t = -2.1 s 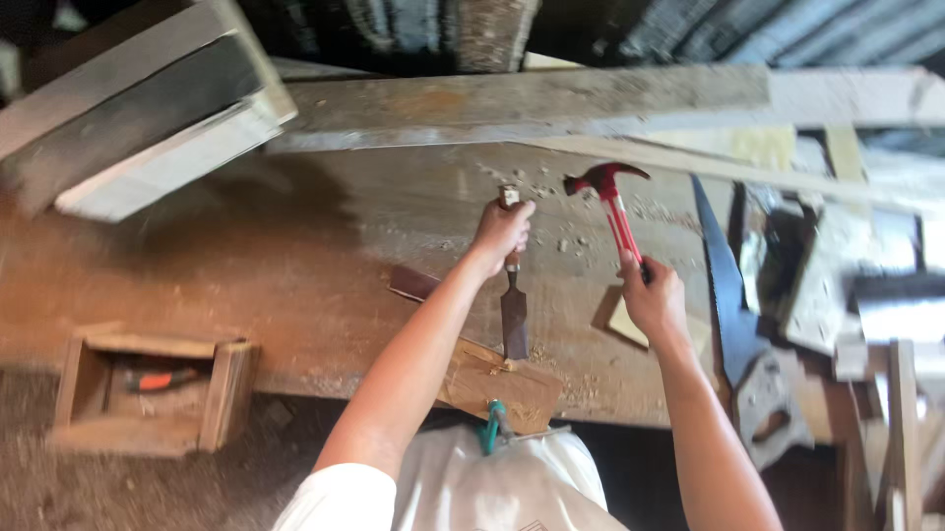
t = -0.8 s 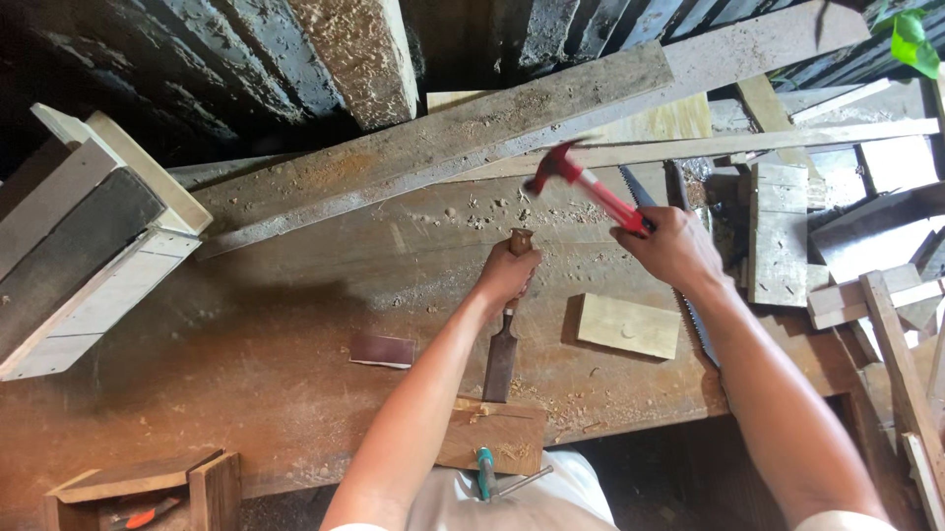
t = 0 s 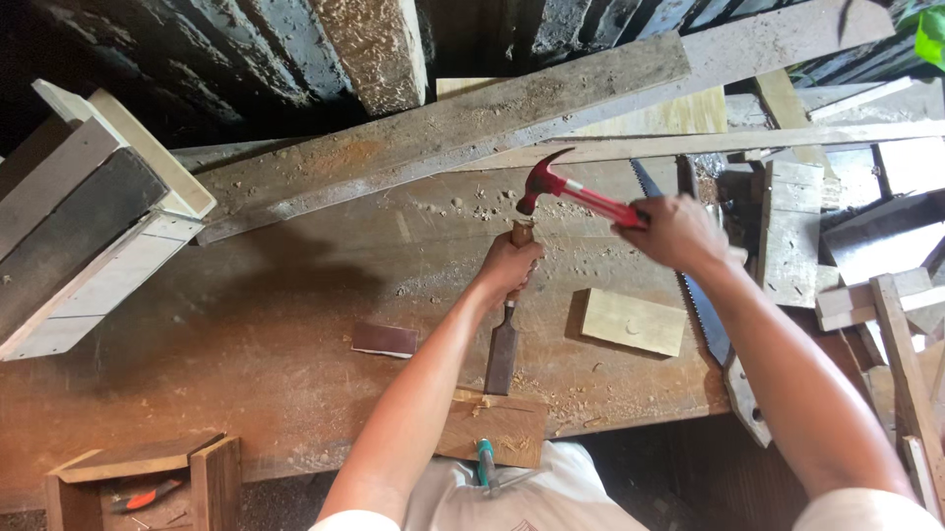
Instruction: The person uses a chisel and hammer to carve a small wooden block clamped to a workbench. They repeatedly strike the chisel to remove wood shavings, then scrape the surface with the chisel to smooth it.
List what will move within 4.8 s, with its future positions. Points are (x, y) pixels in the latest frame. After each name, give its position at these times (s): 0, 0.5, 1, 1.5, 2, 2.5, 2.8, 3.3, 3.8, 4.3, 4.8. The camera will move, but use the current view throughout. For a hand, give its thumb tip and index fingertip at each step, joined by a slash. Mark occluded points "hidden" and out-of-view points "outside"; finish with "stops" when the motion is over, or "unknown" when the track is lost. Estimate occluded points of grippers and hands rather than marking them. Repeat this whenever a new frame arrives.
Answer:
red claw hammer: (595, 202) (578, 220) (610, 174) (628, 163) (611, 169) (610, 166) (597, 198) (594, 204) (600, 169) (592, 203) (605, 166)
right hand: (618, 234)/(632, 227) (606, 246)/(615, 234) (631, 211)/(650, 203) (631, 204)/(655, 201) (621, 209)/(638, 202) (617, 212)/(635, 207) (610, 228)/(617, 210) (609, 233)/(615, 215) (609, 208)/(629, 200) (623, 224)/(630, 213) (606, 208)/(627, 202)

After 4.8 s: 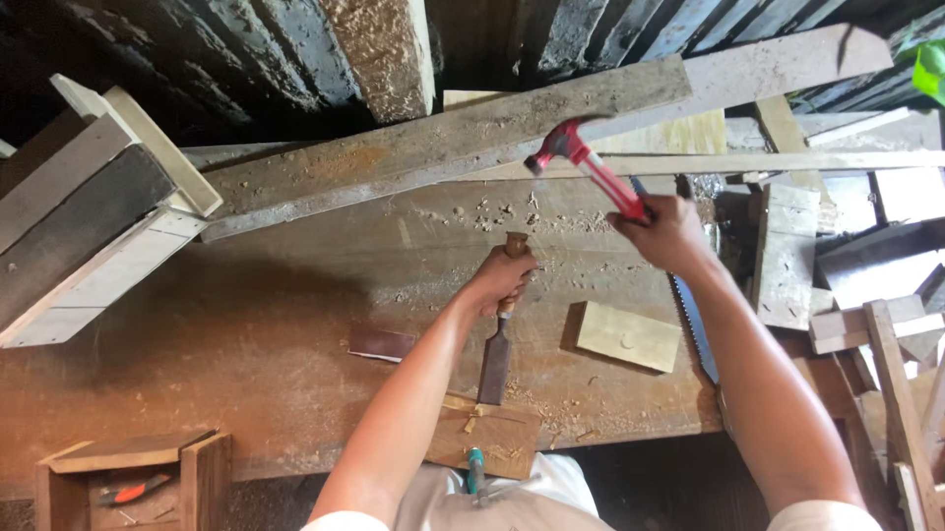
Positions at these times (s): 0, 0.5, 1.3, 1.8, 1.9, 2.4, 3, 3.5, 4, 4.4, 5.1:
red claw hammer: (608, 181) (610, 186) (592, 194) (582, 215) (594, 194) (589, 196) (600, 172) (607, 162) (566, 214) (572, 183) (552, 159)
wood-handled chisel: (502, 322) (499, 321) (500, 320) (498, 320) (496, 318) (496, 318) (499, 324) (498, 328) (492, 321) (479, 315) (487, 323)
left hand: (535, 263)/(523, 272) (533, 260)/(521, 268) (534, 264)/(524, 270) (529, 263)/(527, 270) (530, 263)/(528, 272) (530, 265)/(527, 272) (528, 266)/(522, 272) (528, 266)/(521, 276) (526, 265)/(517, 275) (497, 253)/(488, 261) (512, 262)/(505, 268)
right hand: (609, 222)/(629, 217) (612, 227)/(633, 223) (611, 214)/(617, 204) (611, 236)/(616, 223) (618, 221)/(626, 210) (610, 225)/(619, 214) (610, 204)/(624, 198) (613, 197)/(628, 193) (589, 238)/(603, 232) (580, 209)/(593, 202) (567, 188)/(585, 178)

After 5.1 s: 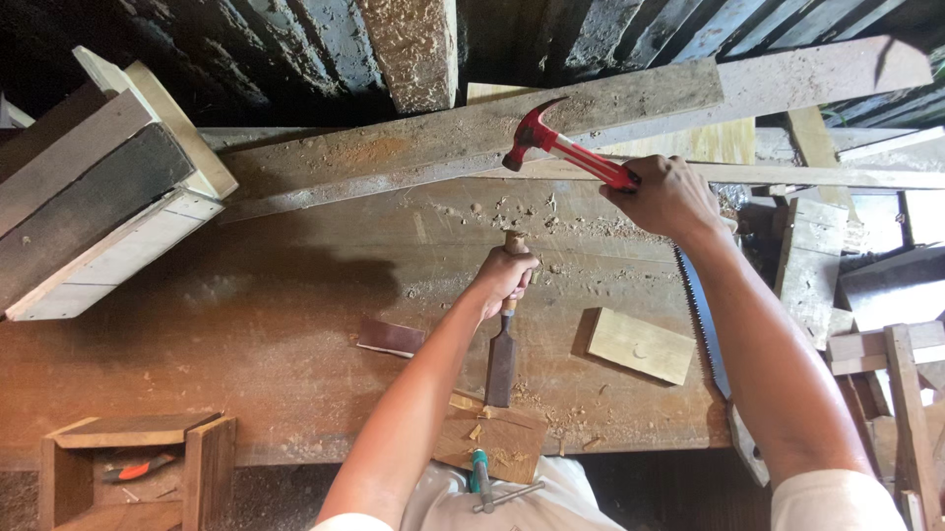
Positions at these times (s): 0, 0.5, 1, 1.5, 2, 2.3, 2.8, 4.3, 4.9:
red claw hammer: (588, 159) (612, 137) (587, 173) (568, 198) (569, 194) (571, 187) (632, 76) (575, 172) (573, 166)
right hand: (601, 190)/(619, 181) (616, 175)/(639, 179) (600, 210)/(614, 202) (592, 225)/(604, 216) (599, 214)/(606, 212) (591, 216)/(605, 211) (643, 130)/(663, 125) (592, 200)/(607, 190) (593, 201)/(604, 193)

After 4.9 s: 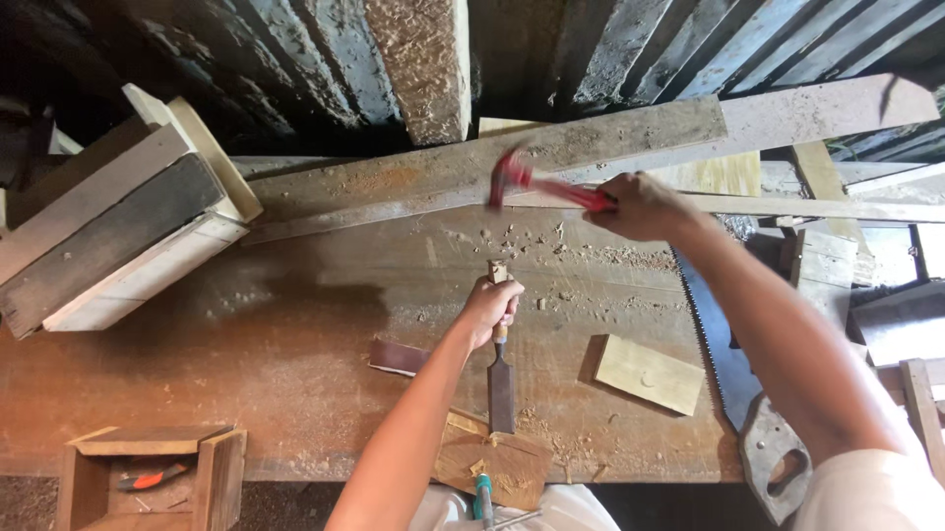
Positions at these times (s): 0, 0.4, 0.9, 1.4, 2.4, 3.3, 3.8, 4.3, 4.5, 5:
red claw hammer: (569, 192) (567, 205) (568, 193) (590, 172) (587, 213) (583, 223) (592, 195) (593, 181) (583, 194) (593, 215)
left hand: (520, 289)/(512, 297) (515, 279)/(508, 285) (506, 279)/(500, 286) (545, 287)/(538, 297) (540, 286)/(534, 296) (536, 285)/(528, 298) stops
right hand: (588, 225)/(600, 218) (585, 238)/(600, 230) (589, 220)/(608, 225) (602, 217)/(625, 214) (611, 232)/(616, 226) (610, 231)/(616, 224) (613, 231)/(620, 224) (611, 219)/(611, 217) (605, 220)/(604, 209) (619, 238)/(626, 224)

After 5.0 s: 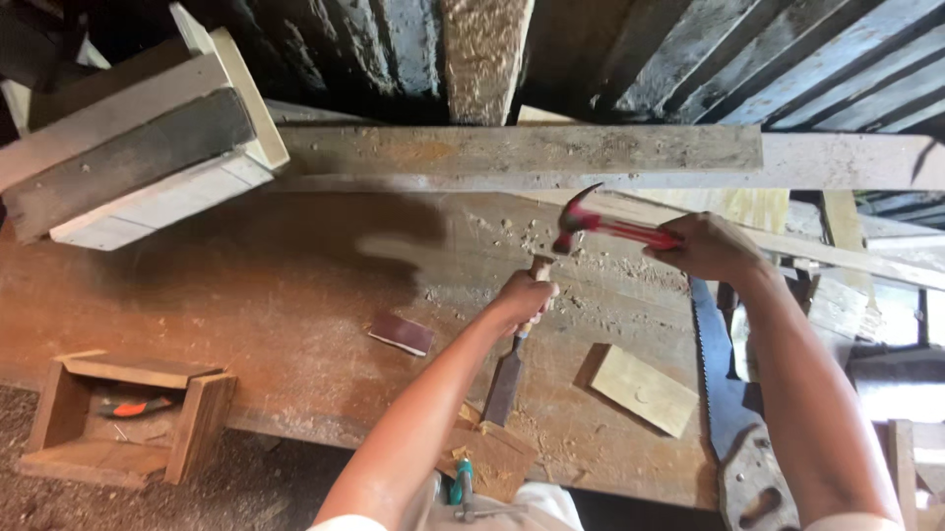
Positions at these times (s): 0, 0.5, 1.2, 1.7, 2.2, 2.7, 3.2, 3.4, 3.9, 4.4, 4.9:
red claw hammer: (629, 230) (627, 221) (613, 268) (641, 232) (606, 348) (603, 367) (592, 358) (591, 356) (593, 355) (452, 269) (337, 248)
wood-handled chisel: (520, 341) (521, 336) (518, 338) (512, 337) (494, 336) (438, 350) (422, 393) (422, 393) (421, 386) (419, 385) (418, 376)
left hand: (557, 287)/(549, 296) (560, 287)/(550, 298) (556, 288)/(550, 289) (550, 284)/(542, 295) (525, 269)/(512, 288) (422, 270)/(419, 296) (374, 323)/(382, 340) (366, 334)/(375, 352) (371, 329)/(380, 348) (380, 327)/(389, 347) (386, 320)/(394, 339)
right hand: (651, 257)/(660, 245) (637, 256)/(650, 250) (640, 268)/(651, 259) (639, 266)/(662, 273) (585, 371)/(591, 379) (585, 394)/(599, 413) (593, 389)/(613, 402) (593, 389)/(612, 401) (587, 388)/(599, 396) (472, 295)/(489, 280) (367, 244)/(380, 233)

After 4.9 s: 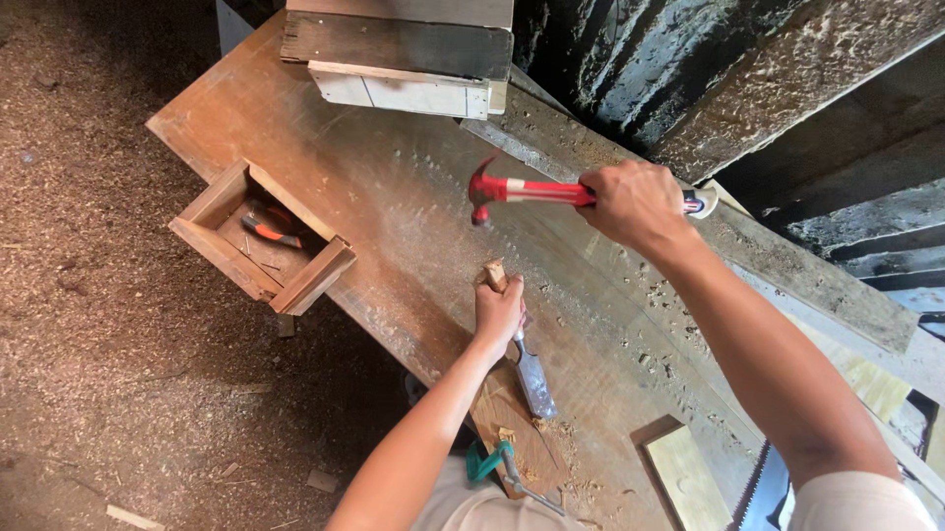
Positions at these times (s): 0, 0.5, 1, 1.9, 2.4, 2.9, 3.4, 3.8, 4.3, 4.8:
red claw hammer: (549, 192) (548, 203) (555, 200) (567, 224) (578, 188) (566, 233) (551, 253) (496, 277) (444, 281) (401, 215)
wood-handled chisel: (520, 342) (519, 345) (518, 344) (519, 343) (518, 346) (517, 341) (506, 324) (493, 310) (502, 323) (509, 309)
left hand: (520, 278)/(518, 298) (522, 281)/(520, 302) (523, 283)/(523, 303) (520, 280)/(518, 301) (521, 285)/(516, 304) (519, 283)/(518, 298) (478, 250)/(488, 256) (483, 246)/(497, 239) (476, 241)/(487, 251) (433, 190)/(430, 213)
right hand: (579, 203)/(593, 201) (582, 218)/(595, 219) (591, 208)/(600, 210) (606, 226)/(608, 226) (602, 214)/(616, 207) (595, 272)/(588, 261) (553, 327)/(555, 289) (473, 337)/(504, 299) (465, 292)/(501, 270) (467, 251)/(490, 249)

